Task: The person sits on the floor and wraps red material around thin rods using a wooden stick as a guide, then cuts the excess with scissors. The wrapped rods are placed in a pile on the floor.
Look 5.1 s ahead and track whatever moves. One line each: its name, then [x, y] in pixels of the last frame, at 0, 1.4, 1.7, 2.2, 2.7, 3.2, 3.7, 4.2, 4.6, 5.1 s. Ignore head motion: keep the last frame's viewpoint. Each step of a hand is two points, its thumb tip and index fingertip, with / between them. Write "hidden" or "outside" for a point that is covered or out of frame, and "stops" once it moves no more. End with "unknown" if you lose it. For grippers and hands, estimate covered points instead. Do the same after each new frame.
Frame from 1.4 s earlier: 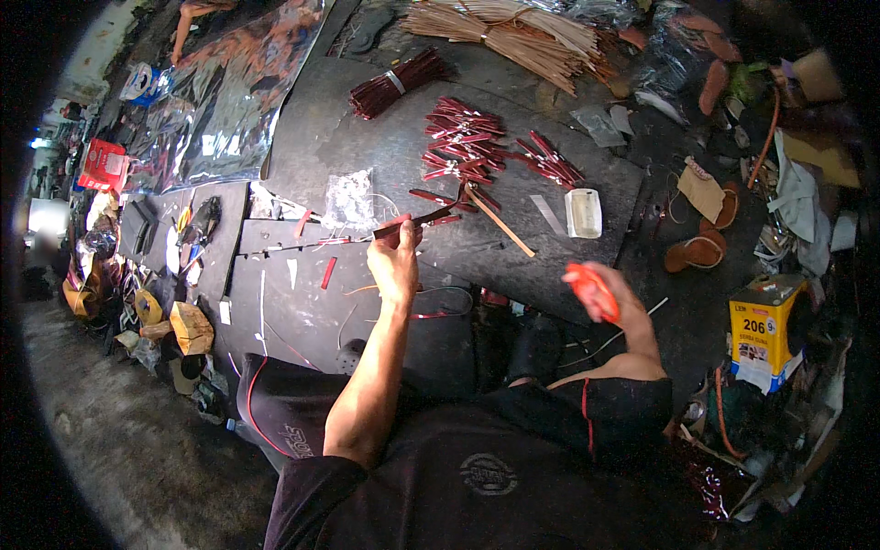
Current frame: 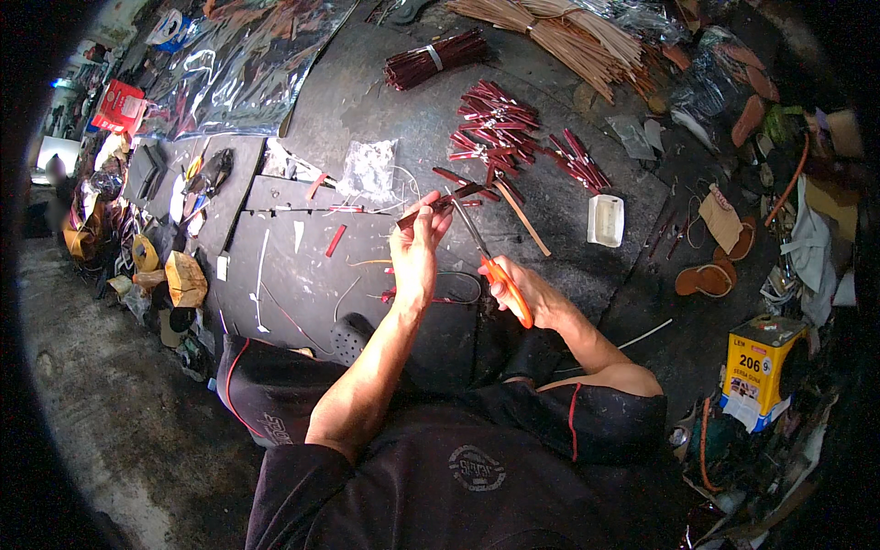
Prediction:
orange-handled scissors: [495, 272] [499, 295] stops
dark red strap with metal ornament: [439, 205] [473, 222] [471, 213] [438, 216] [443, 213] [429, 202] [458, 175] [481, 205] [653, 160] [688, 239]
long thin red strip with tan backing: [516, 209] [490, 178] stops
left hand: [424, 207]/[433, 195] [470, 222]/[470, 202] [472, 213]/[468, 195] [448, 208]/[452, 205] [436, 200]/[452, 202] [422, 195]/[421, 182] [418, 198]/[422, 182] [392, 191]/[410, 179] [420, 200]/[424, 187] [430, 214]/[435, 204]
right hand: [485, 286]/[488, 273] [564, 227]/[567, 198] [491, 226]/[500, 204] [461, 221]/[473, 212] [470, 215]/[476, 208] [492, 205]/[488, 206] [529, 176]/[516, 165] [507, 218]/[497, 201] [654, 196]/[654, 187] [627, 204]/[630, 200]

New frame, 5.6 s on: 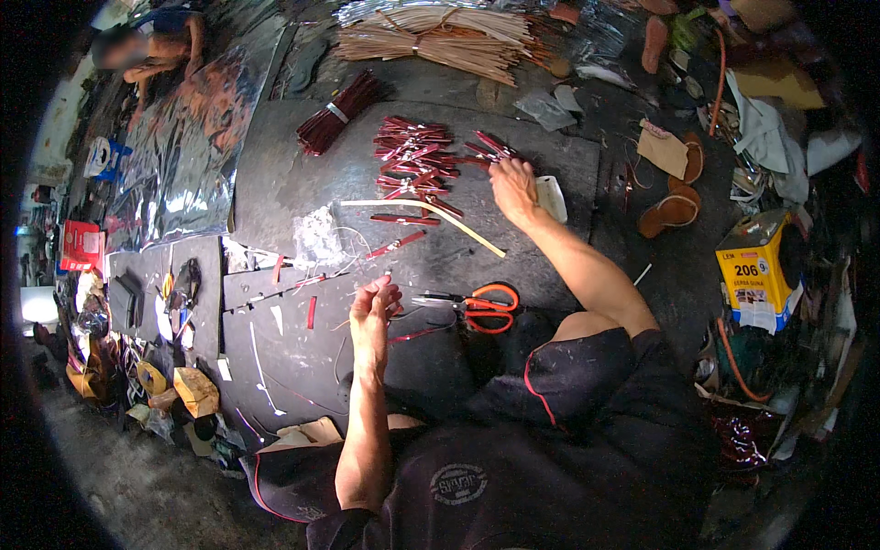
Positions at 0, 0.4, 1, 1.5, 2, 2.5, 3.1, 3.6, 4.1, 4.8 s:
dark red strap with metal ornament: hidden hidden hidden [480, 150] [453, 243] [263, 266] [227, 268] [358, 251] [375, 291] [344, 255]
long thin red strip with tan backing: [430, 208] [430, 208] [430, 208] [430, 208] [430, 208] [431, 205] [385, 216] [396, 233] [412, 261] [434, 229]
left hand: [384, 287]/[389, 280] [383, 292]/[387, 283] [394, 284]/[399, 290] [400, 281]/[403, 271] [439, 265]/[421, 243] [250, 257]/[263, 242] [209, 267]/[220, 255] [347, 245]/[352, 252] [373, 279]/[367, 265] [323, 246]/[333, 230]
right hand: [493, 178]/[495, 174] [500, 162]/[497, 159] [478, 163]/[476, 148] [482, 161]/[485, 154] [443, 217]/[446, 209] [375, 205]/[375, 199] [353, 187]/[357, 182] [383, 223]/[387, 225] [404, 258]/[402, 286] [464, 233]/[440, 223]

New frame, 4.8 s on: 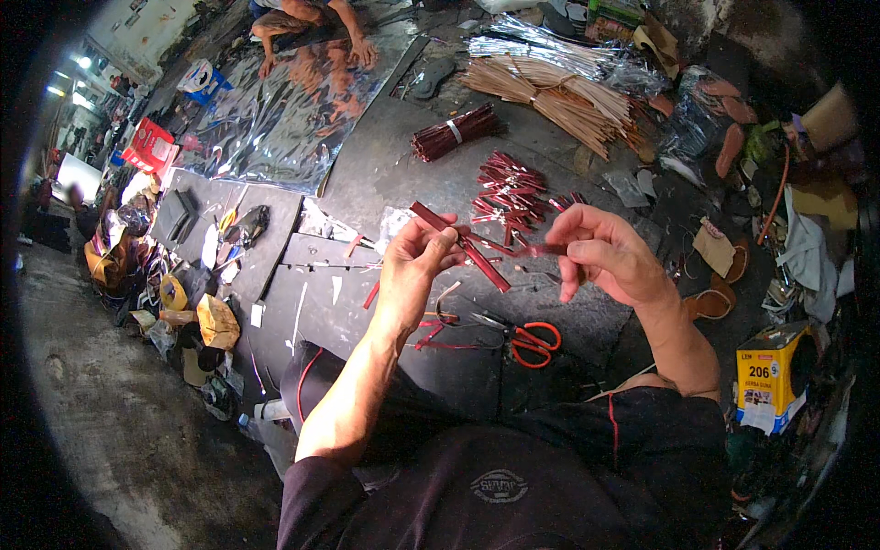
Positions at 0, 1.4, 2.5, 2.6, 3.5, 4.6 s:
orange-handled scissors: [520, 338] [520, 338] [520, 338] [520, 338] [520, 338] [538, 336]
dark red strap with metal ornament: [461, 243] [482, 249] [495, 255] [494, 255] [479, 249] [474, 256]
long thin red strip with tan backing: [529, 250] [526, 261] [529, 262] [529, 262] [543, 262] [550, 252]
left hand: [448, 229]/[456, 221] [468, 244]/[486, 249] [497, 260]/[501, 258] [497, 259]/[498, 257] [478, 248]/[481, 242] [467, 258]/[469, 252]
right hand: [573, 250]/[557, 239] [512, 258]/[509, 265] [512, 259]/[513, 264] [511, 260]/[512, 265] [522, 254]/[521, 257] [534, 349]/[534, 338]

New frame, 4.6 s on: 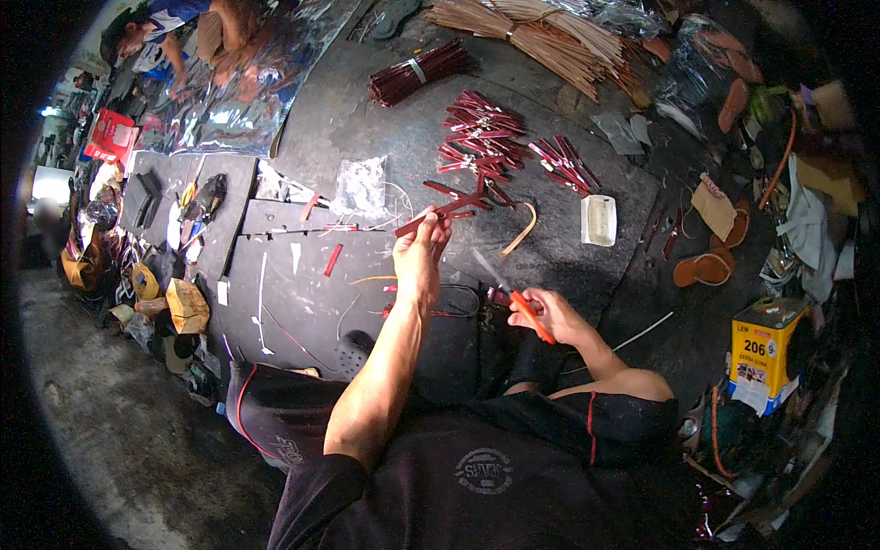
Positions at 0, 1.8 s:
right hand: [513, 317]/[514, 303] [518, 306]/[522, 285]

